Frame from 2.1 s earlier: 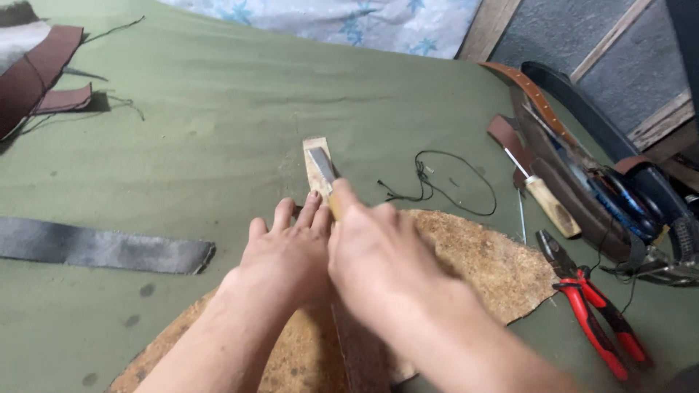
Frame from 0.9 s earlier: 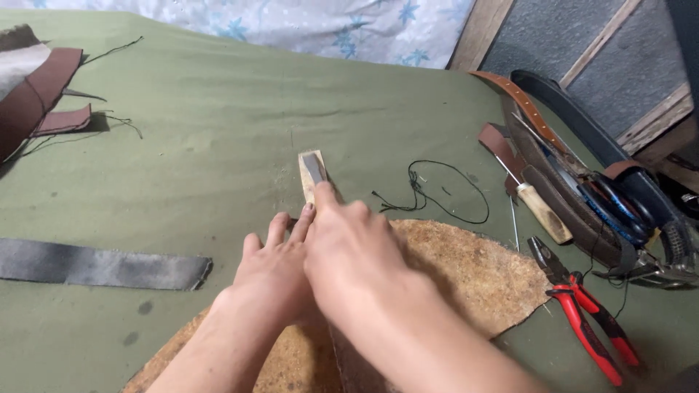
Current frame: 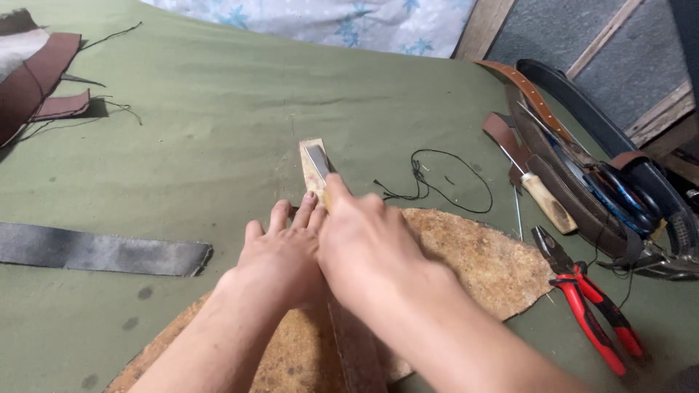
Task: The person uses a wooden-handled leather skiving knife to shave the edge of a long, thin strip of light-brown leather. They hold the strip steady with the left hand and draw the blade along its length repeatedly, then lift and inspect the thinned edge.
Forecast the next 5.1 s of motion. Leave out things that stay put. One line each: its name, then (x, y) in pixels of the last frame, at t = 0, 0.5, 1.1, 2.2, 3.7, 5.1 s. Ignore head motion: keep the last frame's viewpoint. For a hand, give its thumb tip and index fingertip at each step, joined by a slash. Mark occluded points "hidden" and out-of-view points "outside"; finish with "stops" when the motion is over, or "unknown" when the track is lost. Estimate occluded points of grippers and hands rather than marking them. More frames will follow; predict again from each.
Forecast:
left hand: (326, 317)/(324, 205) (333, 309)/(325, 211) (328, 310)/(322, 204) (328, 332)/(326, 206) (331, 306)/(323, 218) (324, 311)/(322, 208)

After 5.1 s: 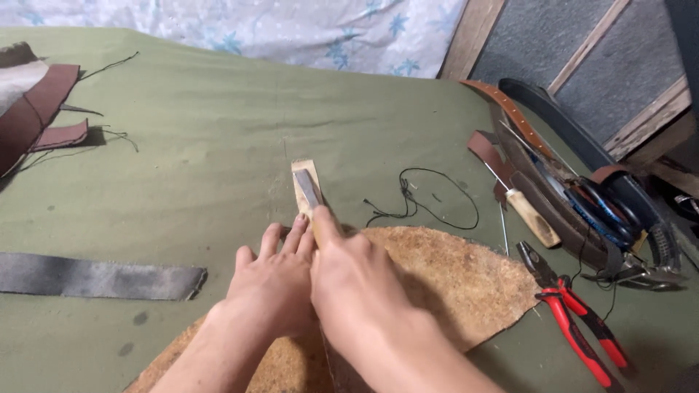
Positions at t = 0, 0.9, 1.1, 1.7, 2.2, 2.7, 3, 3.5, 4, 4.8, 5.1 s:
wooden-handled skiving knife: (320, 223) (319, 211) (322, 230) (325, 216) (323, 230) (357, 278) (369, 272) (420, 239) (428, 244) (421, 246) (360, 239)
light-brown leather strip: (323, 271) (323, 271) (321, 270) (325, 272) (321, 272) (328, 273) (329, 267) (331, 278) (313, 257) (287, 256) (310, 243)
left hand: (316, 326)/(313, 224) (318, 342)/(313, 222) (307, 311)/(308, 219) (320, 347)/(313, 223) (317, 305)/(313, 220) (345, 281)/(315, 214) (310, 263)/(291, 241) (362, 316)/(306, 316) (314, 220)/(303, 221) (309, 321)/(305, 262) (332, 299)/(326, 258)
right hand: (327, 247)/(319, 213) (331, 252)/(322, 206) (323, 259)/(324, 212) (343, 266)/(322, 217) (334, 264)/(324, 216) (330, 348)/(385, 263) (340, 332)/(391, 248) (406, 298)/(444, 217) (410, 298)/(444, 236) (408, 297)/(434, 229) (364, 279)/(360, 226)

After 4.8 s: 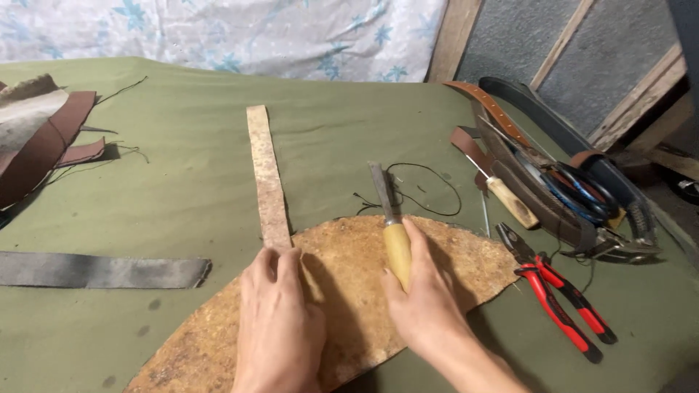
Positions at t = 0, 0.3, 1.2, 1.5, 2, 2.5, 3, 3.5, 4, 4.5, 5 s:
wooden-handled skiving knife: (394, 228) (331, 219) (318, 246) (313, 239) (309, 224) (305, 218) (301, 226) (294, 233) (290, 216) (292, 205) (294, 215)
light-brown leather strip: (278, 246) (298, 233) (293, 227) stops
left hand: (299, 303)/(295, 251) (320, 282)/(314, 247) (322, 300)/(303, 239) (317, 299)/(304, 239) (317, 303)/(307, 239) (312, 303)/(306, 242) (316, 303)/(307, 240) (320, 305)/(304, 240) (316, 306)/(309, 243) (337, 321)/(311, 243) (317, 306)/(311, 250)
right hand: (384, 274)/(406, 214) (334, 251)/(333, 211) (313, 314)/(312, 239) (295, 288)/(304, 234) (304, 283)/(309, 225) (299, 266)/(304, 214) (301, 273)/(303, 216) (292, 294)/(294, 226) (290, 258)/(292, 211) (291, 246)/(290, 207) (283, 259)/(296, 212)

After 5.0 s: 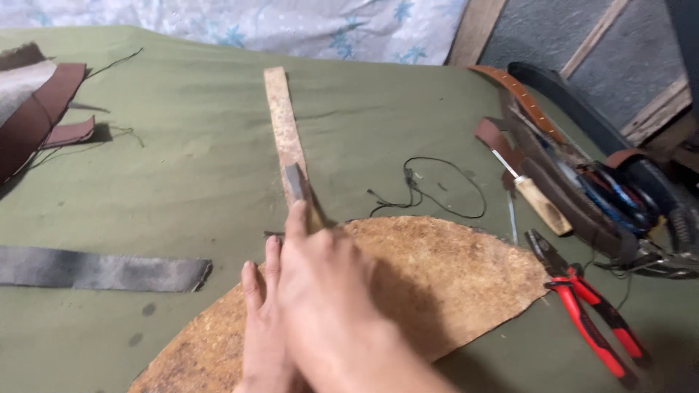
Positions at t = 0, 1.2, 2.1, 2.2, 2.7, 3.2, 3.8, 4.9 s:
wooden-handled skiving knife: (305, 212) (309, 196) (299, 191) (303, 205) (305, 222) (308, 220) (305, 195) (283, 169)
light-brown leather strip: (299, 221) (296, 221) (300, 221) (298, 221) (295, 219) (292, 217) (291, 221) (281, 216)
left hand: (327, 309)/(322, 250) (341, 313)/(316, 241) (348, 322)/(324, 243) (339, 322)/(319, 243) (332, 316)/(317, 244) (326, 312)/(307, 240) (344, 304)/(306, 237) (348, 280)/(301, 231)
right hand: (293, 262)/(307, 208) (319, 249)/(309, 196) (306, 232)/(298, 188) (304, 245)/(302, 200) (307, 272)/(308, 208) (306, 267)/(312, 211) (324, 248)/(306, 189) (286, 209)/(282, 166)

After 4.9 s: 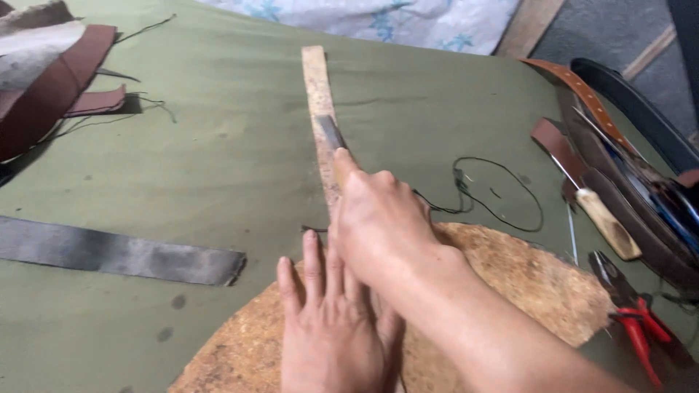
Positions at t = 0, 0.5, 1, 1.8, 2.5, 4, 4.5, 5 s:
wooden-handled skiving knife: (344, 158) (356, 201) (389, 251) (372, 247) (346, 164) (346, 162) (376, 226) (363, 215)
light-brown leather strip: (335, 211) (340, 217) (354, 223) (348, 219) (338, 211) (336, 215) (347, 220) (344, 217)
left hand: (403, 289)/(357, 231) (381, 316)/(363, 243) (375, 310)/(367, 244) (379, 309)/(364, 245) (400, 300)/(355, 233) (406, 295)/(352, 233) (371, 317)/(360, 246) (376, 320)/(364, 247)
right hand: (346, 205)/(341, 154) (370, 261)/(358, 195) (386, 321)/(388, 241) (362, 317)/(371, 243) (349, 214)/(346, 160) (354, 224)/(348, 156) (380, 280)/(374, 216) (364, 278)/(366, 208)

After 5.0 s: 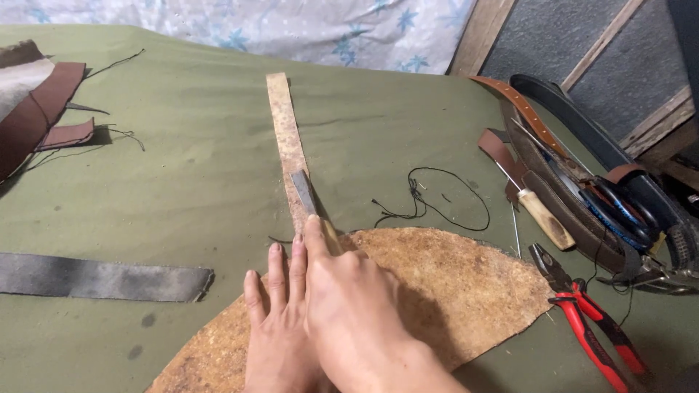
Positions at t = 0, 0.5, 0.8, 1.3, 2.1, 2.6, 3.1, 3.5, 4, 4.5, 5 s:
wooden-handled skiving knife: (317, 222) (351, 235) (359, 238) (358, 265) (301, 181) (298, 194) (316, 223) (288, 171) (293, 195) (316, 232) (296, 183)
light-brown leather strip: (303, 226) (311, 231) (310, 239) (313, 252) (298, 247) (294, 246) (307, 247) (296, 243) (294, 249) (307, 249) (301, 248)
left hand: (340, 321)/(319, 251) (332, 291)/(320, 248) (319, 297)/(324, 292) (326, 298)/(326, 237) (359, 306)/(317, 254) (352, 317)/(317, 254) (348, 339)/(324, 259) (357, 307)/(314, 253) (354, 319)/(313, 256) (342, 341)/(325, 264) (361, 305)/(317, 256)
right hand: (319, 279)/(320, 216) (359, 285)/(345, 228) (376, 292)/(352, 246) (366, 311)/(357, 271) (307, 210)/(301, 199) (303, 237)/(303, 198) (325, 263)/(319, 223) (291, 203)/(292, 199) (300, 240)/(300, 195) (308, 270)/(319, 230) (299, 213)/(300, 211)

